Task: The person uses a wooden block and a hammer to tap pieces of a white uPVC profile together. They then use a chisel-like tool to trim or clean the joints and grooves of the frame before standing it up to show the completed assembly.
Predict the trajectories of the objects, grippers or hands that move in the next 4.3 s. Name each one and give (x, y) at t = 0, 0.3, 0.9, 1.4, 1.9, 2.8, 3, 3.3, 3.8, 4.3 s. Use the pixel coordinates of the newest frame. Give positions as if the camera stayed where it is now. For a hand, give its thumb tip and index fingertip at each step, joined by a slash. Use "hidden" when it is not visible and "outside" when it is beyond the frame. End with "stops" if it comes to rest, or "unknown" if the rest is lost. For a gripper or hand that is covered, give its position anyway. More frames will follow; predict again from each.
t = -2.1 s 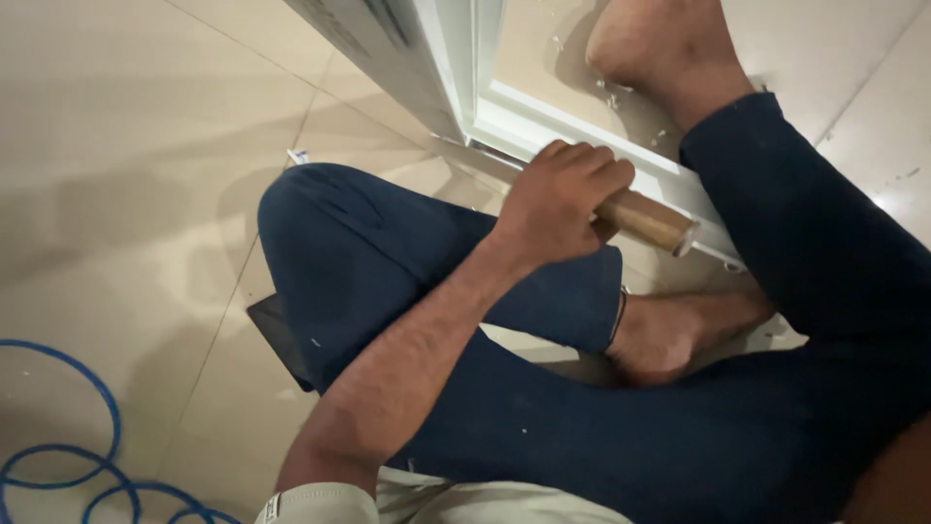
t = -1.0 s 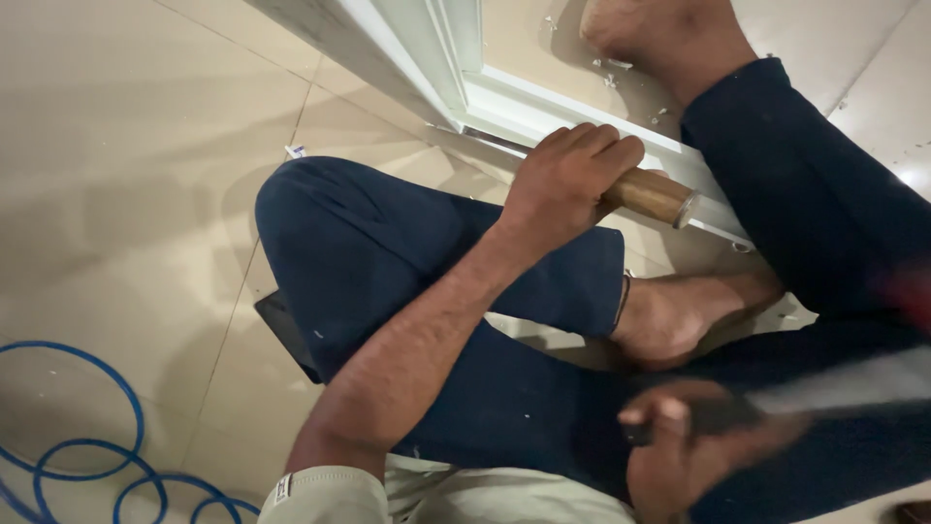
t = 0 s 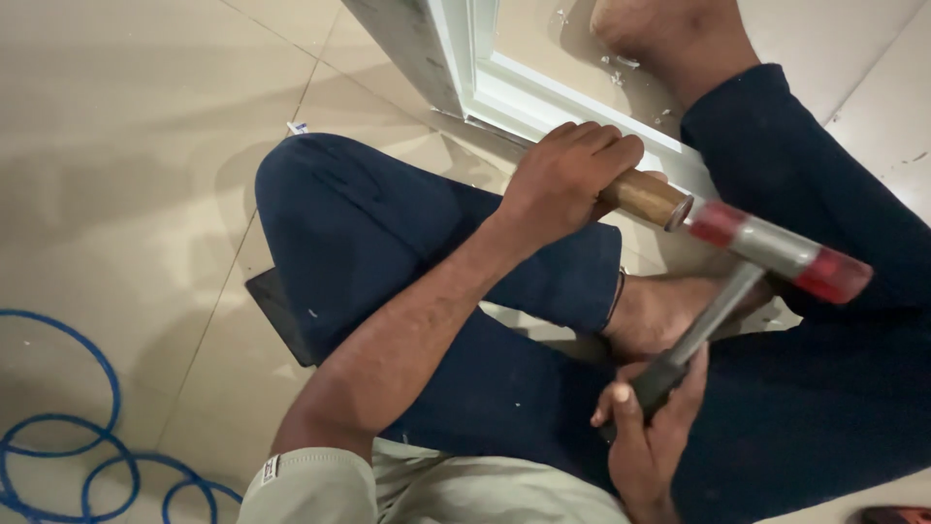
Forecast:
wooden-handled chisel with blue collar: (623, 191) (648, 199) (637, 184) (633, 182) (627, 193) (621, 183) (628, 193) (621, 172) (619, 164) (644, 129)
red-tipped mallet with black grip: (719, 311) (731, 294) (728, 283) (899, 486) (780, 268) (742, 272) (762, 256) (768, 249) (751, 259) (737, 227)
left hand: (614, 196)/(630, 158) (620, 184)/(678, 152) (629, 164)/(658, 148) (619, 164)/(640, 145) (621, 172)/(637, 155) (611, 165)/(623, 149) (618, 177)/(630, 156) (618, 153)/(627, 132) (599, 161)/(619, 132) (636, 106)/(642, 98)
right hand: (633, 384)/(723, 345) (640, 368)/(715, 319) (651, 369)/(721, 314) (827, 428)/(827, 419) (671, 345)/(748, 299) (666, 355)/(730, 309) (672, 341)/(739, 293) (678, 339)/(750, 289) (660, 336)/(731, 280) (669, 326)/(723, 273)

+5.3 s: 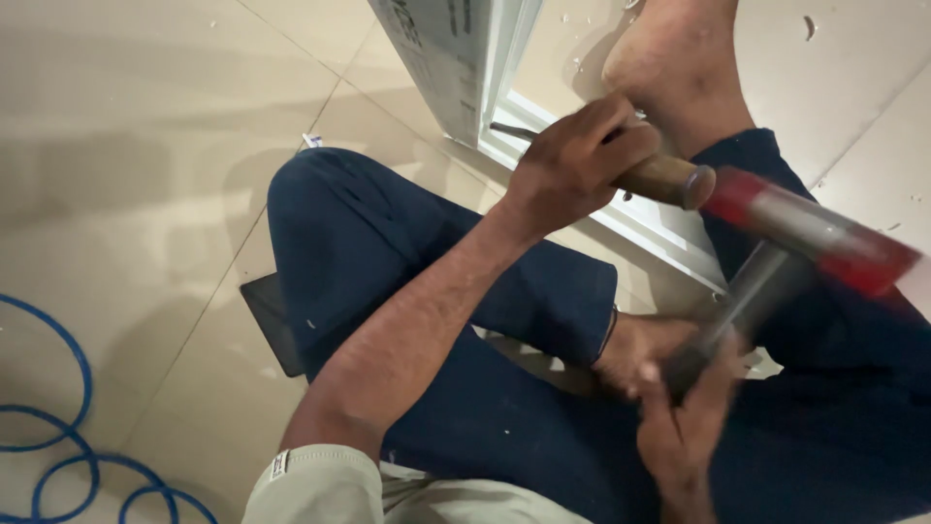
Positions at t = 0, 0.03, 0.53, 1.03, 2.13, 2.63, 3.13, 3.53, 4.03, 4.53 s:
wooden-handled chisel with blue collar: (640, 175) (640, 172) (635, 184) (634, 182) (653, 169) (662, 165) (705, 138) (705, 125) (686, 119) (685, 137)
red-tipped mallet with black grip: (748, 288) (751, 284) (756, 256) (862, 329) (789, 266) (770, 276) (801, 252) (812, 249) (926, 437) (799, 249)
left hand: (628, 154)/(644, 139) (627, 155)/(644, 139) (633, 161)/(645, 145) (635, 158)/(638, 149) (658, 146)/(653, 138) (645, 154)/(664, 130) (700, 122)/(732, 95) (686, 99)/(716, 80) (680, 109)/(702, 74) (682, 122)/(702, 91)
right hand: (668, 367)/(750, 333) (653, 360)/(725, 314) (667, 343)/(735, 293) (743, 382)/(772, 363) (686, 349)/(764, 310) (670, 345)/(747, 303) (690, 338)/(770, 289) (695, 338)/(776, 288) (755, 390)/(911, 405) (688, 330)/(773, 295)

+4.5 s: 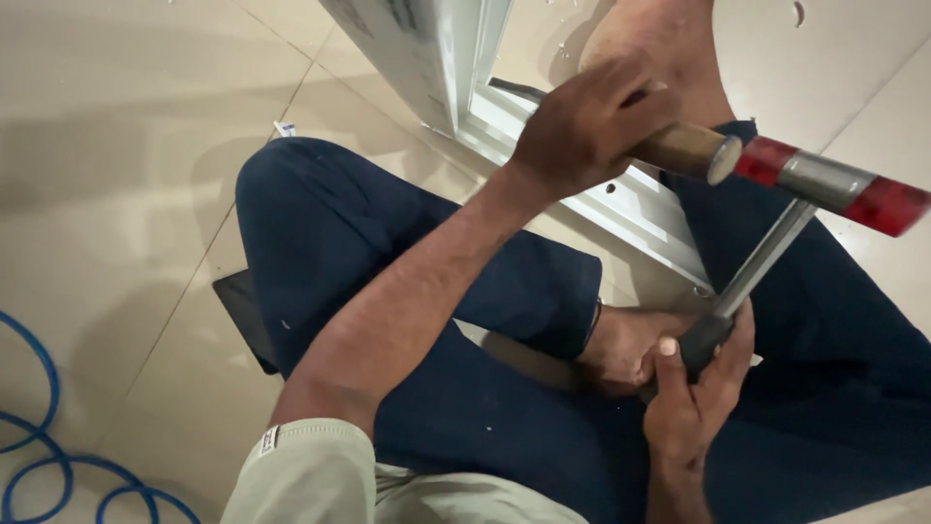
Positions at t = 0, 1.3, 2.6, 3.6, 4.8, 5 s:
wooden-handled chisel with blue collar: (658, 146) (655, 128) (666, 149) (666, 160) (674, 206) (666, 197)
red-tipped mallet with black grip: (768, 255) (751, 240) (789, 257) (740, 296) (757, 300) (738, 299)
left hand: (655, 132)/(672, 101) (657, 112)/(667, 80) (705, 198)/(700, 108) (665, 167)/(684, 123) (673, 181)/(695, 166) (680, 178)/(683, 161)
right hand: (665, 336)/(744, 299) (667, 337)/(741, 282) (685, 337)/(750, 294) (644, 369)/(723, 324) (655, 377)/(730, 325) (651, 375)/(719, 322)

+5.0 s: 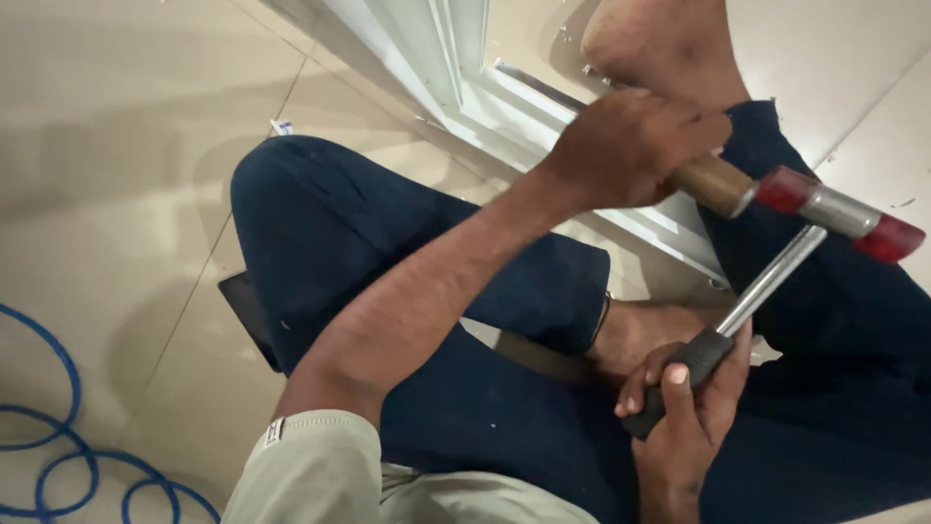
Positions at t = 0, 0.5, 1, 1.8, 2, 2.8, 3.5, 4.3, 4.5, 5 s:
wooden-handled chisel with blue collar: (692, 176) (684, 133) (699, 195) (671, 165) (673, 169) (673, 195) (691, 229) (657, 187) (676, 214) (671, 200)
red-tipped mallet with black grip: (768, 282) (871, 402) (759, 276) (845, 335) (884, 390) (749, 293) (730, 303) (733, 302) (802, 248) (877, 65)
left hand: (708, 156)/(713, 139) (696, 138)/(710, 95) (711, 159)/(733, 148) (681, 159)/(694, 131) (667, 159)/(689, 137) (677, 182)/(698, 159) (696, 201)/(713, 187) (675, 174)/(682, 153) (669, 208)/(695, 178) (665, 176)/(686, 164)
right hand: (675, 360)/(745, 306) (747, 413)/(861, 408) (669, 362)/(736, 306) (729, 386)/(820, 354) (777, 415)/(871, 401) (667, 368)/(730, 323) (650, 379)/(712, 329) (665, 391)/(742, 347) (723, 339)/(779, 285) (775, 165)/(801, 98)

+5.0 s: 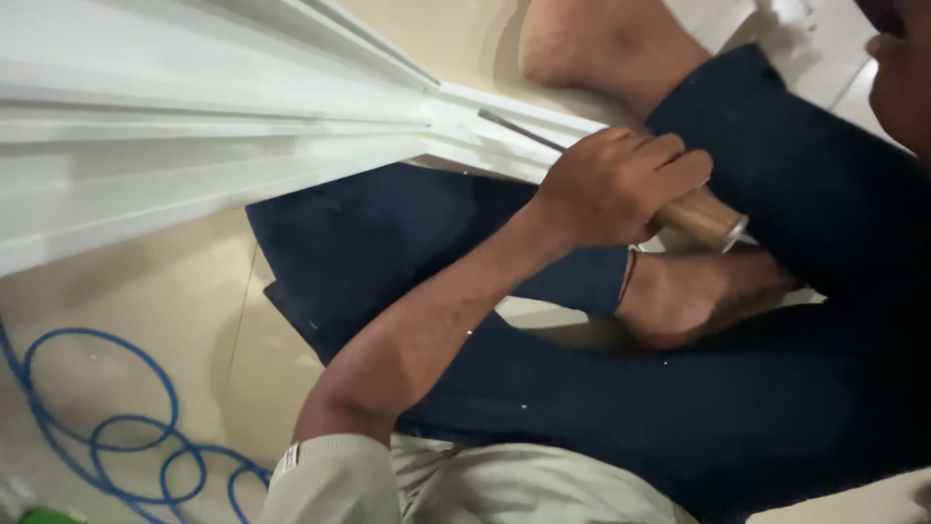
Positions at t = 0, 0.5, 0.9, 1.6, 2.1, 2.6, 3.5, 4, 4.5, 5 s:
wooden-handled chisel with blue collar: (681, 211) (544, 131) (593, 147) (590, 157) (592, 156) (585, 157) (578, 143) (564, 140) (578, 154) (566, 139)
red-tipped mallet with black grip: (887, 17) (812, 26) hidden hidden hidden hidden hidden hidden hidden hidden
white uPVC window frame: (371, 102) (371, 102) (371, 102) (376, 123) (380, 133) (381, 140) (388, 116) (385, 104) (373, 112) (371, 120)
left hand: (669, 185)/(687, 173) (657, 164)/(680, 126) (449, 160)/(447, 120) outside outside outside/(452, 15) outside/(462, 8) outside outside outside
right hand: (792, 147)/(804, 69) (669, 177)/(692, 104) (630, 193)/(619, 132) (619, 188)/(602, 141) (627, 187)/(601, 145) (611, 192)/(586, 148) (597, 184)/(581, 142) (582, 181)/(564, 130) (598, 184)/(578, 147) (577, 178)/(562, 131)

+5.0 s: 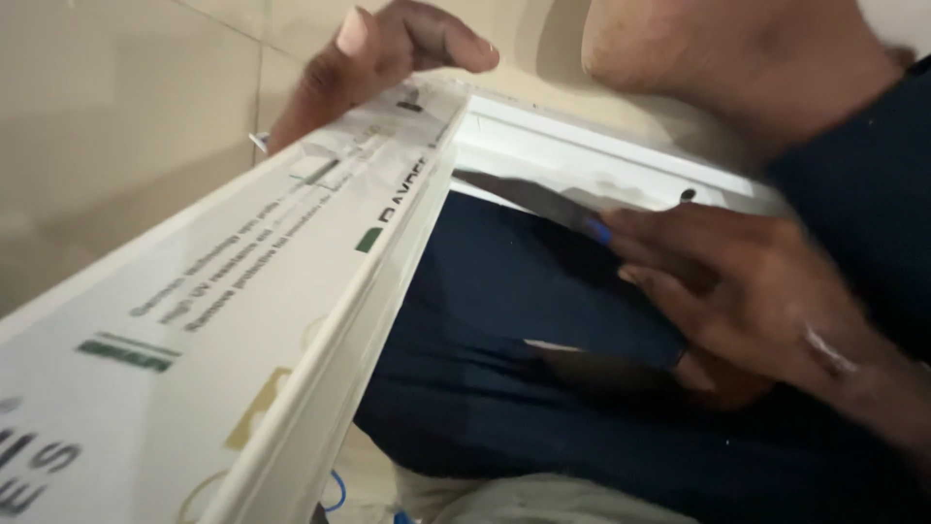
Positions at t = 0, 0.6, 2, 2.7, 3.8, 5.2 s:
wooden-handled chisel with blue collar: (611, 234) (585, 244) (583, 213) (589, 215) (640, 250) (636, 216)
white uPVC window frame: (378, 175) (384, 183) (362, 171) (370, 161) (408, 167) (418, 170)
left hand: (341, 30)/(460, 77) (331, 30)/(446, 64) (317, 11)/(449, 53) (311, 17)/(444, 53) (370, 53)/(446, 53) (379, 124)/(407, 71)
right hand: (622, 287)/(605, 223) (606, 284)/(596, 227) (599, 256)/(612, 202) (605, 244)/(604, 220) (664, 311)/(669, 254) (662, 259)/(664, 214)

